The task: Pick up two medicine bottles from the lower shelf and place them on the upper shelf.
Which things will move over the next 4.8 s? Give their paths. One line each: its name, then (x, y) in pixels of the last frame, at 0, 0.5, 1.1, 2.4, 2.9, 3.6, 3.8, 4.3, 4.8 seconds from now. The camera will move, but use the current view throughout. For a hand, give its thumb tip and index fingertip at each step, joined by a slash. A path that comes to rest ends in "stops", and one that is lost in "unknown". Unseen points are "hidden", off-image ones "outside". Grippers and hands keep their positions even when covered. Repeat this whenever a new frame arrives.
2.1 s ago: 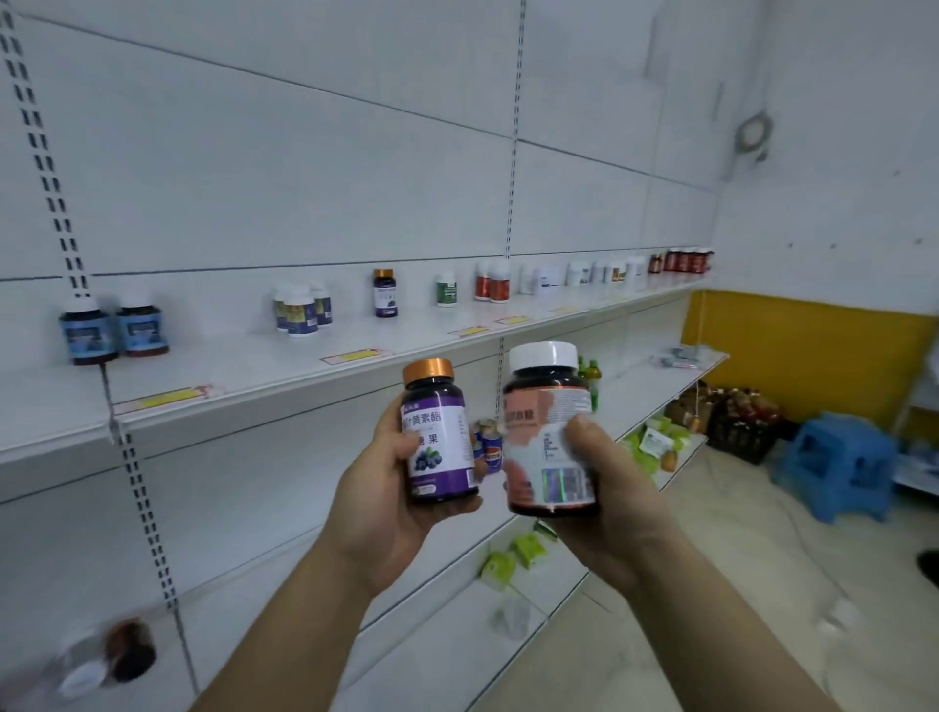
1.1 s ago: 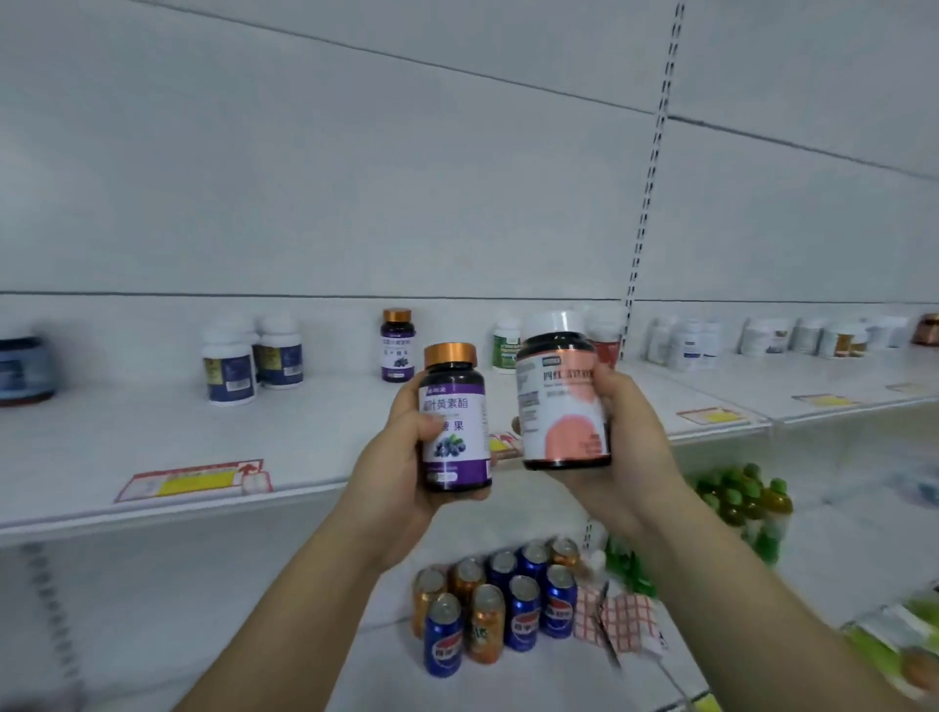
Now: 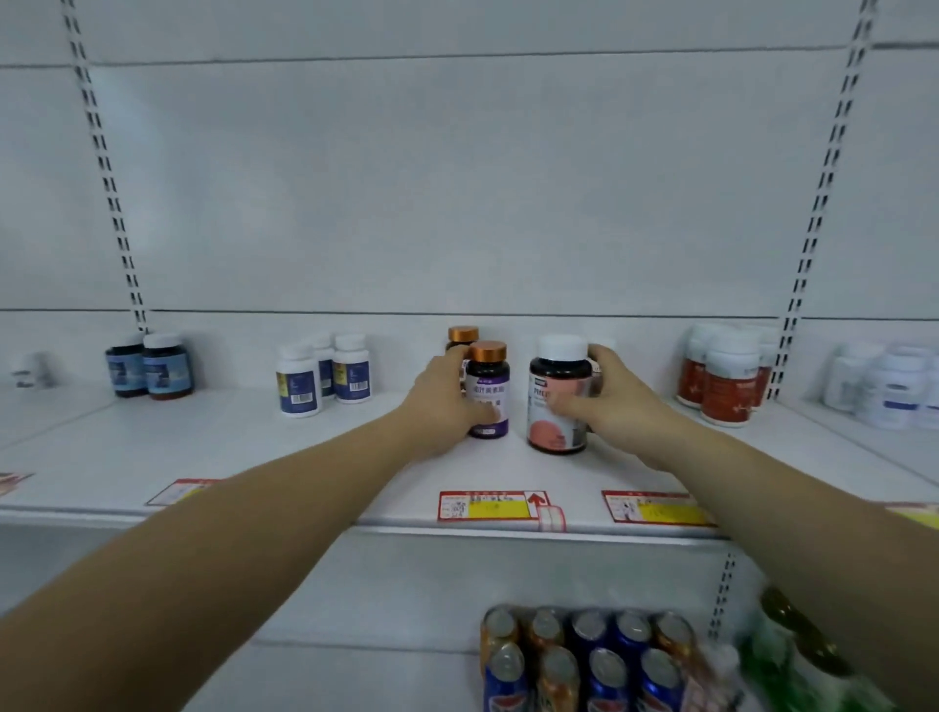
purple bottle with gold cap: (487, 389) (491, 371) (502, 365) hidden hidden hidden hidden hidden hidden
dark bottle with pink label and white cap: (559, 393) (554, 379) (581, 387) hidden hidden outside outside outside outside
left hand: (501, 409)/(480, 348) (505, 388)/(478, 317) (518, 375)/(491, 303) unknown
right hand: (545, 399)/(564, 353) (544, 388)/(555, 341) (567, 393)/(587, 345) unknown

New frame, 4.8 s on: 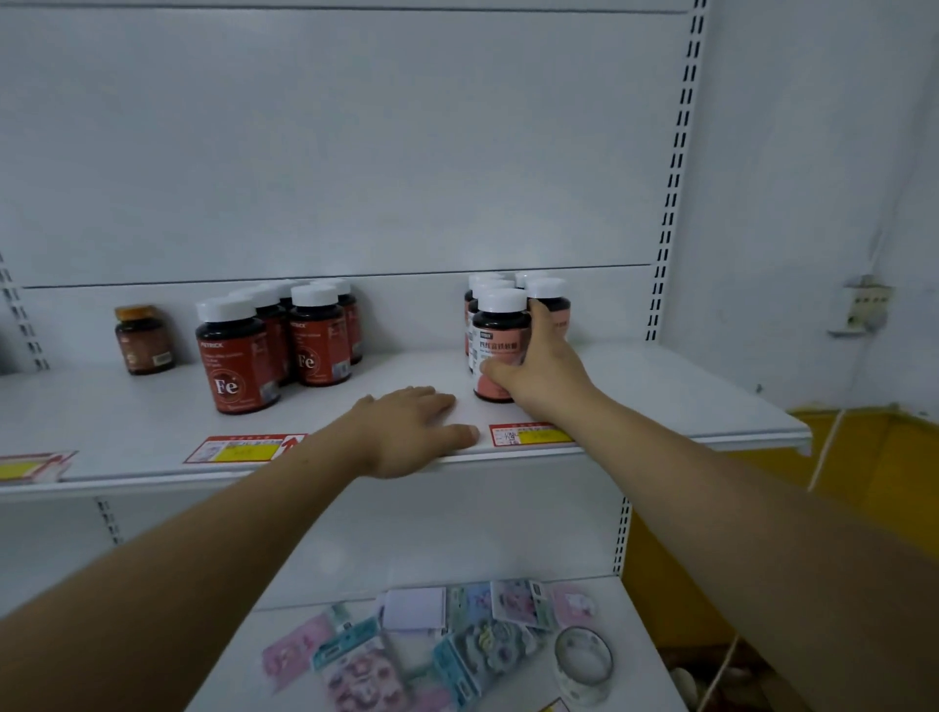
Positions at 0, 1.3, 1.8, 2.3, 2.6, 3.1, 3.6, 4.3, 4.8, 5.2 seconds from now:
left hand: (473, 425)/(453, 390) outside outside outside outside outside outside outside outside outside
right hand: (482, 363)/(512, 303) outside outside outside outside outside outside outside outside outside

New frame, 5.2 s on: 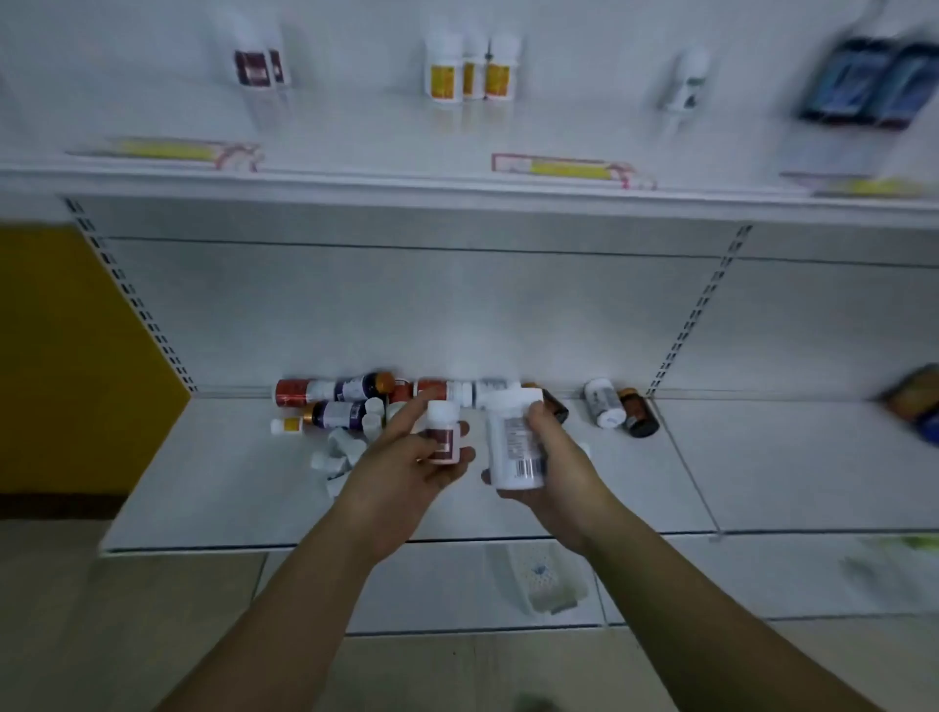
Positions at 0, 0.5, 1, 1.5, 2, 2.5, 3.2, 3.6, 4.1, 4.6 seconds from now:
small white bottle with maroon label: (442, 432) (695, 382) outside outside (78, 22) (180, 29) outside outside hidden hidden
wide white jar with grey label: (515, 437) (829, 370) outside outside (258, 8) (263, 42) (282, 20) outside outside outside
left hand: (436, 441)/(443, 390) (693, 442)/(655, 292) outside (341, 82)/outside (157, 81)/outside (212, 73)/(195, 18) (226, 52)/outside (392, 33)/outside outside outside
right hand: (516, 409)/(495, 408) outside/(740, 312) outside outside outside (230, 15)/outside outside outside outside outside

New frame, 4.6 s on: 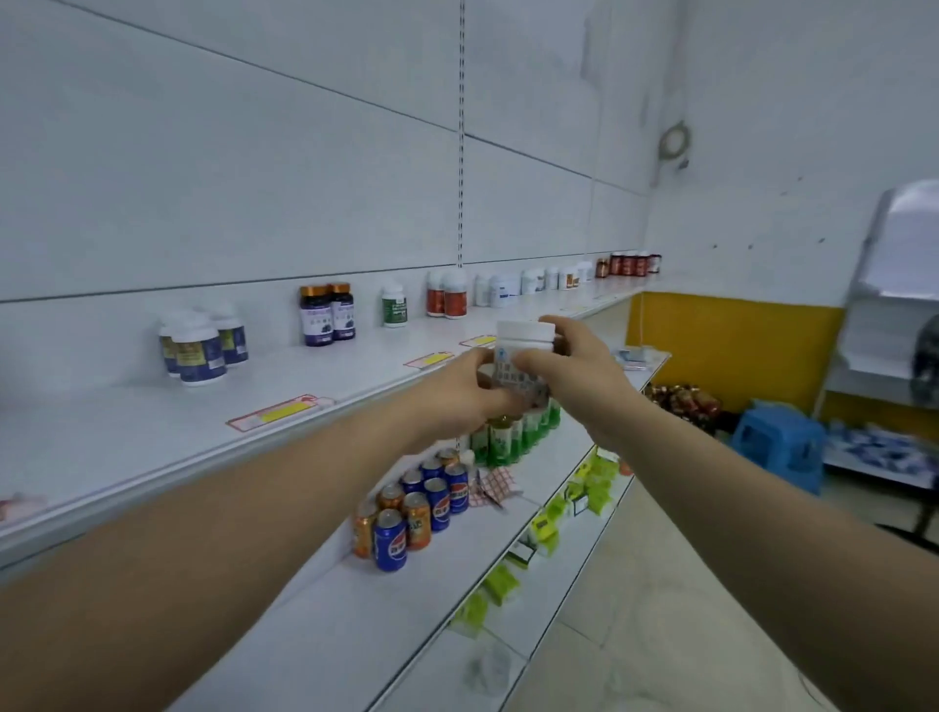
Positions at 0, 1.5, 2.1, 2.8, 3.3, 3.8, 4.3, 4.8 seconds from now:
wide white jar with grey label: (522, 364) (605, 273) (615, 272) (598, 271) (614, 272) hidden hidden hidden
left hand: (536, 401)/(527, 367) (607, 285)/(602, 281) (615, 284)/(598, 284) (610, 288)/(595, 285) (614, 275)/(597, 272) (608, 308)/(580, 301) (584, 433)/(550, 440) (386, 640)/(315, 687)
right hand: (514, 351)/(533, 316) (602, 271)/(602, 259) (610, 272)/(608, 264) (595, 274)/(591, 266) (603, 256)/(598, 246) (591, 279)/(567, 269) (567, 398)/(518, 389) (296, 616)/(248, 618)

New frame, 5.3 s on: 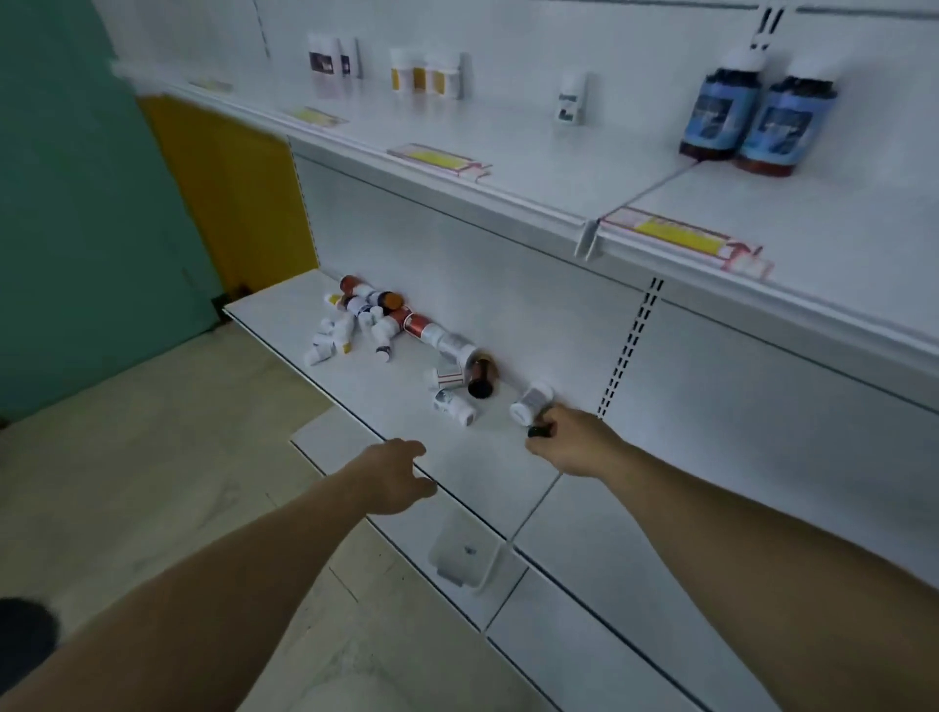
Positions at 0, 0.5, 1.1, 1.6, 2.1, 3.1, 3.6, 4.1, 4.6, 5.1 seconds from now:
white bottle with green and blue picture: (456, 408) (460, 411) (407, 398) (324, 329) (442, 392) hidden hidden hidden hidden hidden
wide white jar with grey label and barcode: (531, 404) (525, 394) (466, 399) (395, 380) (586, 563) hidden hidden hidden hidden hidden
left hand: (439, 480)/(422, 443) (448, 410)/(466, 378) (409, 383)/(417, 378) (283, 306)/(332, 293) (372, 396)/(467, 330) unknown
right hand: (524, 439)/(536, 430) (501, 410)/(521, 389) (468, 390)/(476, 381) (376, 369)/(385, 354) (420, 560)/(603, 464) unknown

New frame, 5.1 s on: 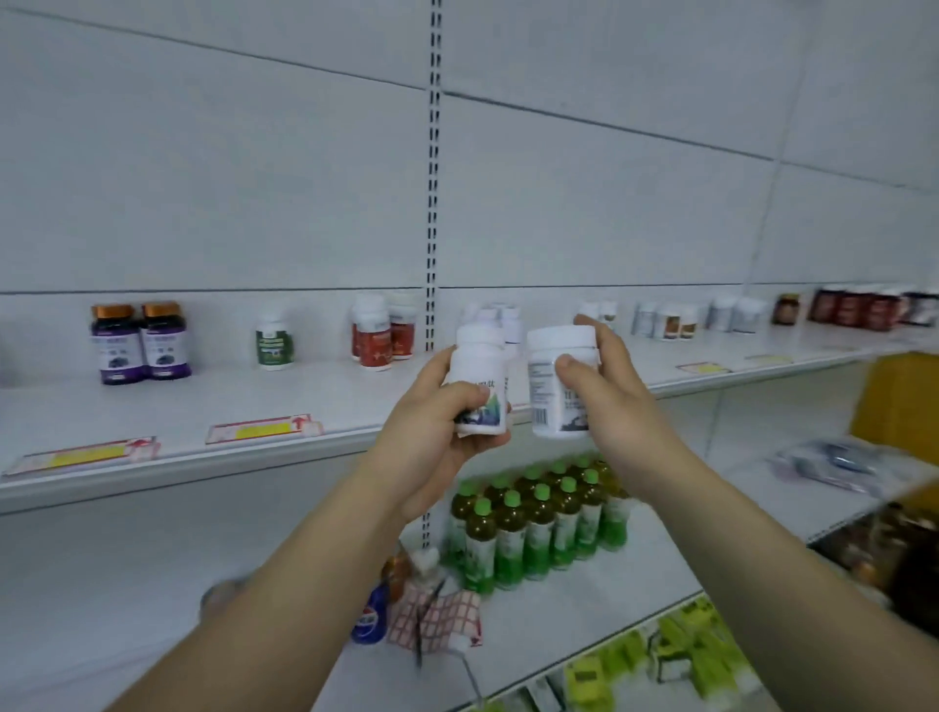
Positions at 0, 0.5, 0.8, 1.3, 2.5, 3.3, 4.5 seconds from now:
white bottle with green and blue picture: (478, 380) (707, 364) (684, 333) (627, 332) (606, 325) stops
wide white jar with grey label and barcode: (563, 380) (802, 360) (758, 338) (691, 326) (744, 305) (812, 316) (805, 320)
left hand: (485, 394)/(491, 348) (720, 377)/(703, 336) (698, 346)/(682, 314) (638, 343)/(618, 316) (725, 326)/(688, 307) (799, 342)/(759, 336) (784, 334)/(745, 318)
right hand: (559, 348)/(571, 306) (777, 342)/(777, 310) (740, 328)/(734, 304) (668, 322)/(663, 300) (717, 302)/(712, 283) (788, 317)/(778, 298) (771, 297)/(755, 277)

